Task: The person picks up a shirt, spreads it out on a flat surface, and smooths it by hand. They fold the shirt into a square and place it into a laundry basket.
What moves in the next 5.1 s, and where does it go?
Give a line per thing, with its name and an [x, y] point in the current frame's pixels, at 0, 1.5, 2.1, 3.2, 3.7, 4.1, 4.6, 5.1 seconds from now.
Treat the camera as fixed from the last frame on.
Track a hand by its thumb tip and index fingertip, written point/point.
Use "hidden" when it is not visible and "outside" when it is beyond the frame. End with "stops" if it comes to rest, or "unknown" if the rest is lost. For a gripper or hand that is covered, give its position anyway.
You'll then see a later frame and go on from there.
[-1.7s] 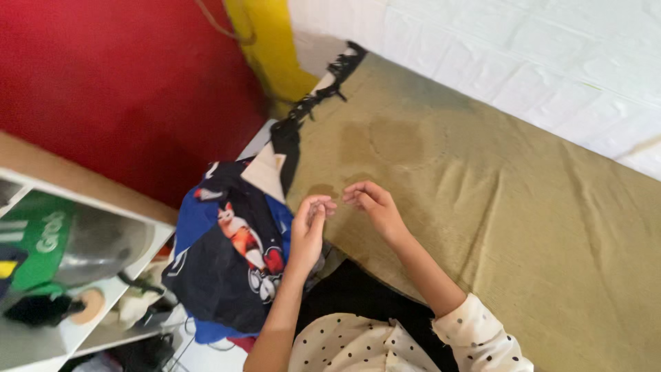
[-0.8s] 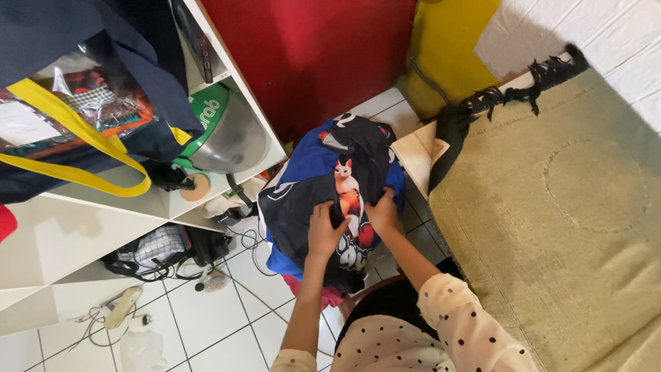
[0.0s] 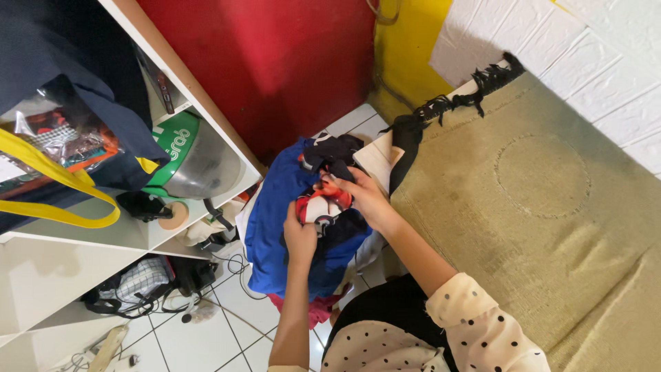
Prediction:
black printed T-shirt: [328, 196] [625, 306] [650, 352] outside [618, 345] [605, 354] [568, 328] [585, 334]
left hand: [308, 216]/[307, 201] [595, 265]/[628, 259] [585, 235]/[598, 230] [563, 225]/[552, 224] [531, 277]/[511, 271] [571, 228]/[567, 224] [569, 226]/[581, 212] [608, 204]/[604, 193]
right hand: [339, 180]/[331, 171] outside/[651, 365] outside outside outside outside outside outside

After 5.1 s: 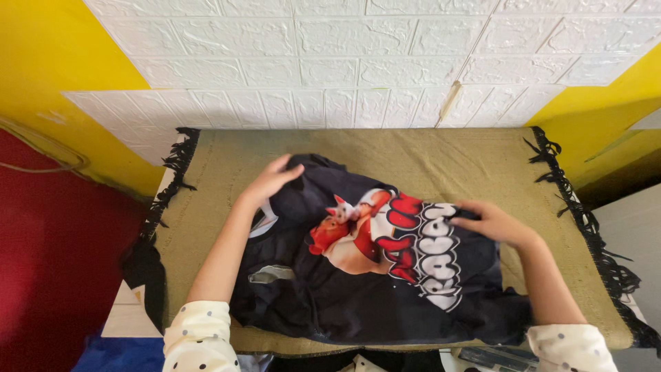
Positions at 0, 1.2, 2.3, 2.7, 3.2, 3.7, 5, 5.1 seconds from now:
black printed T-shirt: [367, 253] [376, 205] [378, 197] [376, 210] [376, 211] [368, 214] [377, 194] [376, 196]
left hand: [301, 169]/[300, 161] [267, 132]/[260, 124] [253, 267]/[249, 260] [216, 275]/[237, 278] [247, 250]/[240, 253] [228, 271]/[216, 276] [243, 251]/[237, 261] [246, 258]/[235, 266]
right hand: [455, 223]/[449, 213] [486, 149]/[488, 145] [537, 262]/[541, 261] [561, 282]/[566, 276] [556, 274]/[553, 269] [533, 295]/[529, 293] [539, 270]/[546, 259] [539, 269]/[548, 258]

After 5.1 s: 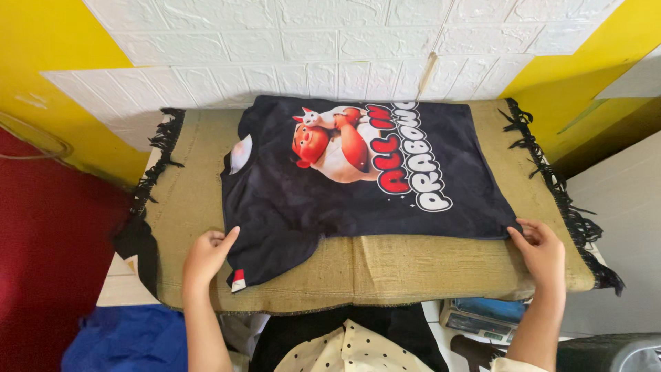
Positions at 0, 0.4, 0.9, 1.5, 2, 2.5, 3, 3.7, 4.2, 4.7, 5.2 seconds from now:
black printed T-shirt: [359, 170] [358, 179] [357, 190] [358, 191] [359, 191] [357, 198] [358, 213] stops
left hand: [235, 232]/[224, 241] [220, 233]/[222, 234] [225, 266]/[229, 261] [243, 278]/[252, 274] [217, 224]/[214, 240] [220, 229]/[204, 227] [233, 167]/[216, 168] [248, 111]/[244, 114] [236, 95]/[240, 96] [243, 119]/[235, 115] [232, 113]/[230, 108]
right hand: [511, 232]/[519, 222] [528, 243]/[534, 239] [522, 258]/[530, 253] [524, 256]/[534, 252] [521, 231]/[531, 243] [514, 248]/[529, 249] [488, 176]/[497, 174] [458, 123]/[464, 135] [467, 115]/[468, 106] [448, 124]/[448, 112] [457, 110]/[455, 105]

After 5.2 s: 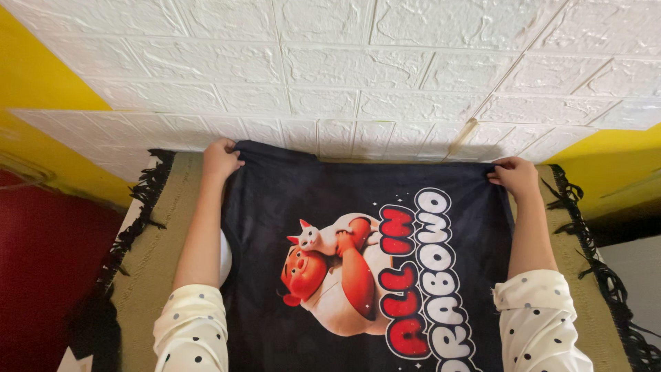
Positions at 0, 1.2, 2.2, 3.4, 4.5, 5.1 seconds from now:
black printed T-shirt: [369, 274] [372, 264] [361, 272] [365, 289] stops
left hand: [239, 153]/[238, 147] [221, 251]/[203, 239] [203, 294]/[196, 289] [337, 358]/[337, 337] [351, 354]/[347, 318] [346, 361]/[347, 326]
right hand: [494, 166]/[491, 159] [459, 303]/[473, 278] [240, 215]/[231, 211] [351, 356]/[349, 324] [468, 345]/[481, 315] [323, 354]/[330, 312]

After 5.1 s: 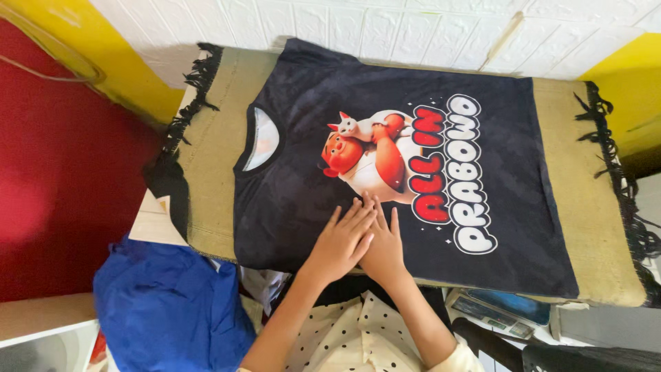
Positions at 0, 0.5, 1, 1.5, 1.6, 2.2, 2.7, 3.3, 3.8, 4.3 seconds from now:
left hand: [370, 237]/[373, 210] [256, 206]/[229, 183] [349, 215]/[348, 184] [388, 209]/[395, 173] [390, 211]/[399, 176] [349, 178]/[347, 145] [331, 157]/[330, 129] [411, 155]/[420, 129] [439, 144]/[444, 112] [412, 110]/[405, 81]
right hand: [348, 235]/[357, 199] [471, 218]/[503, 202] [437, 215]/[450, 185] [394, 201]/[403, 172] [392, 201]/[398, 172] [435, 181]/[450, 154] [478, 172]/[493, 144] [462, 156]/[471, 130] [438, 137]/[446, 108] [473, 108]/[493, 86]

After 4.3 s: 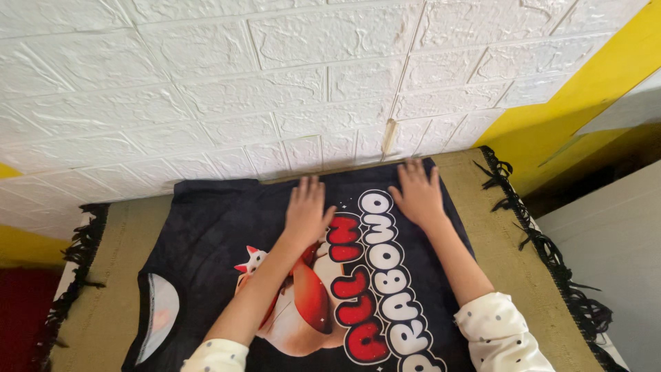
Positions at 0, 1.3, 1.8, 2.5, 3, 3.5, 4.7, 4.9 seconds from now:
black printed T-shirt: [315, 300] [315, 300] [315, 300] [315, 300] [315, 300] [315, 300] outside outside
left hand: [334, 209]/[320, 184] [214, 241]/[202, 218] [243, 230]/[238, 208] [232, 291]/[220, 260] [239, 332]/[220, 302] outside/[149, 357] outside outside
right hand: [392, 190]/[403, 166] [303, 231]/[300, 205] [245, 237]/[242, 209] [246, 238]/[243, 208] [251, 320]/[244, 283] [482, 305]/[502, 281] outside/[640, 347] [653, 341]/[618, 314]

